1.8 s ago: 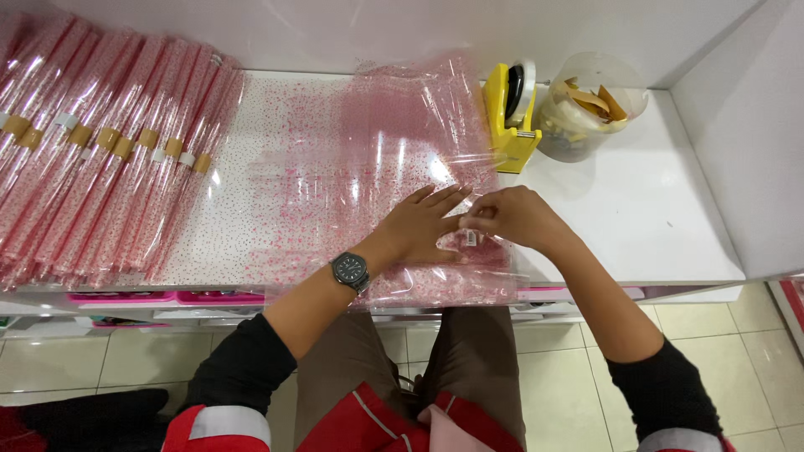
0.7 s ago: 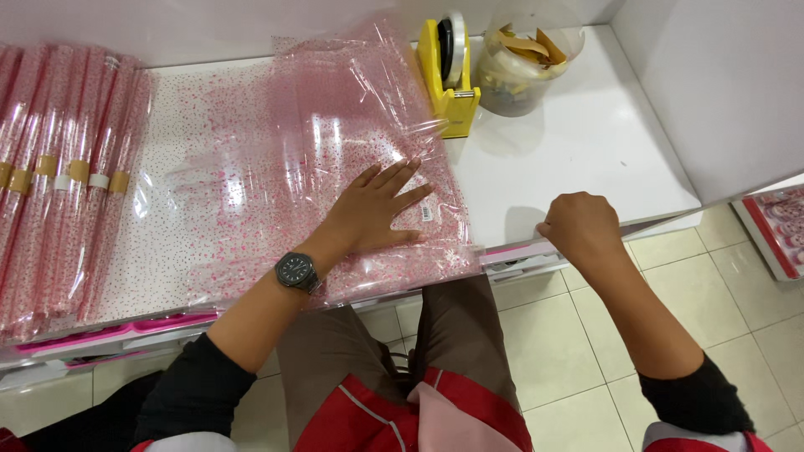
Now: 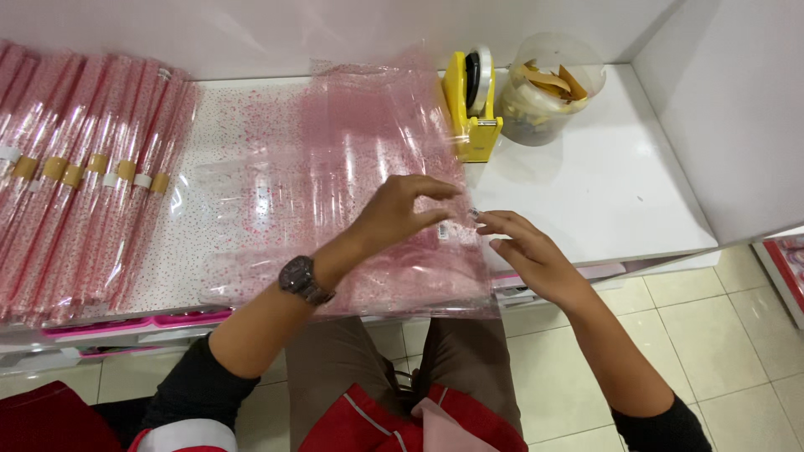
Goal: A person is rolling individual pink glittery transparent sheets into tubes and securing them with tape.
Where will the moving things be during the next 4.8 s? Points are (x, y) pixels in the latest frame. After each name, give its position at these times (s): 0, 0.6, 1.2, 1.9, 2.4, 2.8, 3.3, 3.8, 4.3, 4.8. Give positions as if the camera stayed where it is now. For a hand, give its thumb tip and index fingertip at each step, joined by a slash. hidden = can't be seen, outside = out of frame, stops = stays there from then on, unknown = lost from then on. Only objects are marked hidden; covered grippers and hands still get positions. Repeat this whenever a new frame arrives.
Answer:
small sticker scrap: (475, 215) (493, 230) (535, 240) (535, 245) (525, 255) hidden hidden hidden hidden hidden
left hand: (451, 217)/(460, 196) (489, 232)/(496, 221) (487, 247)/(500, 214) (429, 260)/(429, 223) (435, 264)/(428, 221) (433, 271)/(428, 220) stops
right hand: (496, 242)/(478, 214) (514, 235)/(556, 177) (536, 239)/(565, 199) (523, 264)/(549, 231) (515, 279)/(525, 250) (446, 241)/(436, 226) (446, 238)/(437, 226) (445, 242)/(436, 222) (446, 248)/(447, 235) (446, 236)/(440, 224)

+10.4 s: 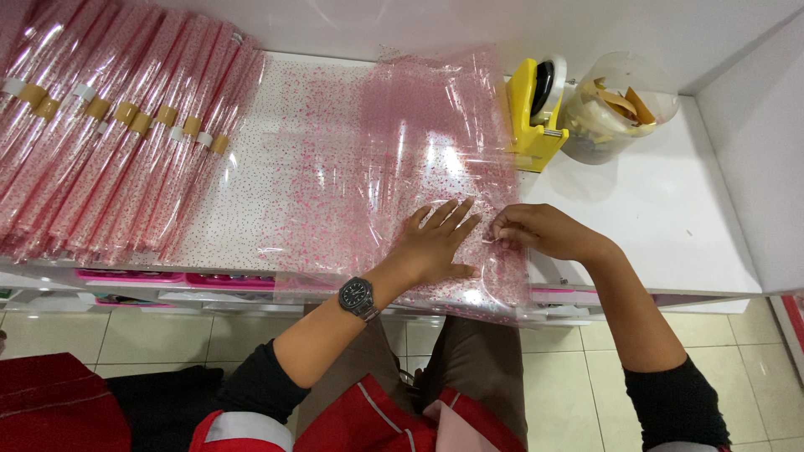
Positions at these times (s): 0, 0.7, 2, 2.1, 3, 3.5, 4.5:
small white barcode sticker: (491, 235) (565, 282) stops
left hand: (476, 274)/(475, 219) (473, 272)/(474, 219) (445, 317)/(459, 240) (410, 322)/(426, 234) (364, 309)/(382, 210) (346, 276)/(366, 228) (346, 259)/(381, 222)
right hand: (497, 235)/(498, 234) (569, 286)/(571, 279) (473, 337)/(479, 273) (474, 324)/(466, 257) (454, 330)/(447, 220) (473, 294)/(450, 225) (465, 264)/(435, 215)

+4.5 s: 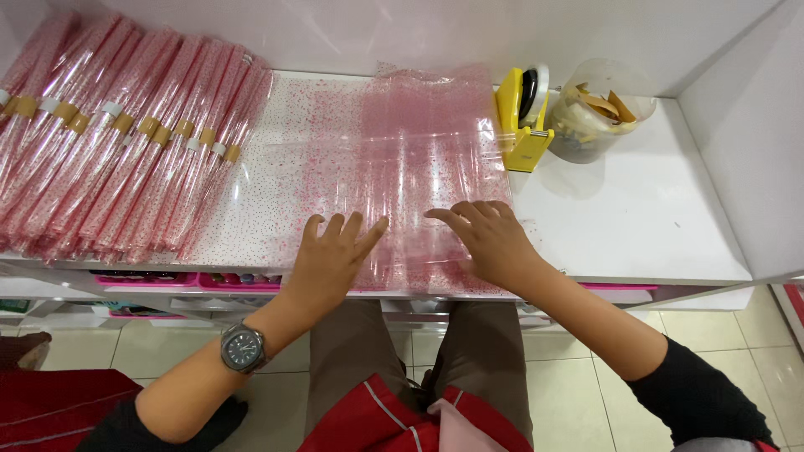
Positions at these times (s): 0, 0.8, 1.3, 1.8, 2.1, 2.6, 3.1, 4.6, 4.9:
pink glittery transparent sheet: (397, 223) (400, 242) (409, 247) (411, 249) (406, 246) (383, 242) (393, 249) (408, 238) (410, 242)
left hand: (352, 256)/(384, 219) (353, 244)/(362, 236) (362, 273)/(370, 246) (364, 272)/(370, 251) (343, 254)/(350, 250) (347, 260)/(347, 245) (376, 264)/(363, 256) (347, 235)/(364, 228) (361, 255)/(363, 239)
right hand: (465, 258)/(434, 212) (448, 263)/(440, 236) (460, 238)/(442, 220) (462, 253)/(446, 224) (466, 250)/(441, 220) (498, 202)/(495, 157) (432, 262)/(434, 216) (462, 247)/(453, 230) (459, 250)/(442, 225)

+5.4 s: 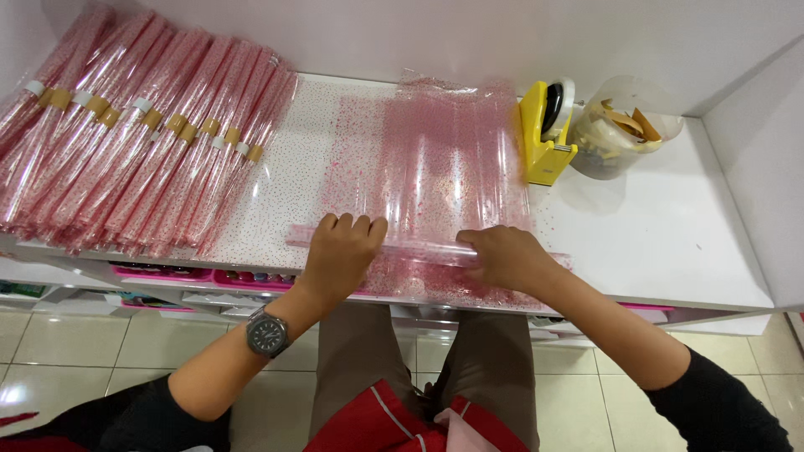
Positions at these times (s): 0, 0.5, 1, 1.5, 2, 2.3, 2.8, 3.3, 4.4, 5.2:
pink glittery transparent sheet: (427, 251) (430, 242) (428, 247) (411, 240) (429, 251) (424, 250) (354, 81) (245, 153) (278, 158) (303, 187)
left hand: (362, 238)/(369, 236) (370, 247)/(372, 237) (368, 253)/(377, 242) (384, 247)/(384, 240) (400, 232)/(403, 236) (397, 236)/(400, 235) (340, 150)/(330, 157) (312, 197)/(304, 200) (349, 192)/(349, 175) (363, 193)/(348, 189)
right hand: (472, 273)/(460, 245) (483, 251)/(474, 230) (484, 254)/(462, 228) (570, 167)/(540, 158) (466, 274)/(468, 252) (476, 271)/(467, 248) (509, 260)/(518, 242) (465, 266)/(416, 278) (450, 300)/(399, 279) (423, 316)/(419, 290)

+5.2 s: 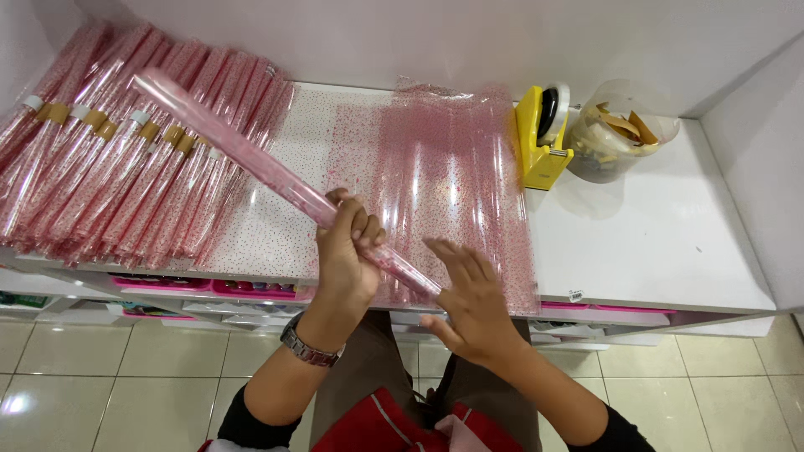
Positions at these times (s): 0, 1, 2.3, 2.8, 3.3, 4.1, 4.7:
pink glittery transparent sheet: (299, 195) (258, 185) (271, 193) (290, 180) (241, 183) (409, 199) (402, 184)
left hand: (359, 201)/(345, 196) (344, 223)/(343, 209) (346, 193)/(335, 196) (365, 197)/(353, 197) (324, 244)/(342, 251) (358, 212)/(343, 191) (353, 198)/(361, 193)
right hand: (419, 324)/(416, 297) (478, 262)/(399, 281) (420, 308)/(437, 296) (431, 324)/(431, 299) (473, 269)/(441, 304) (439, 332)/(417, 323) (463, 278)/(444, 293)

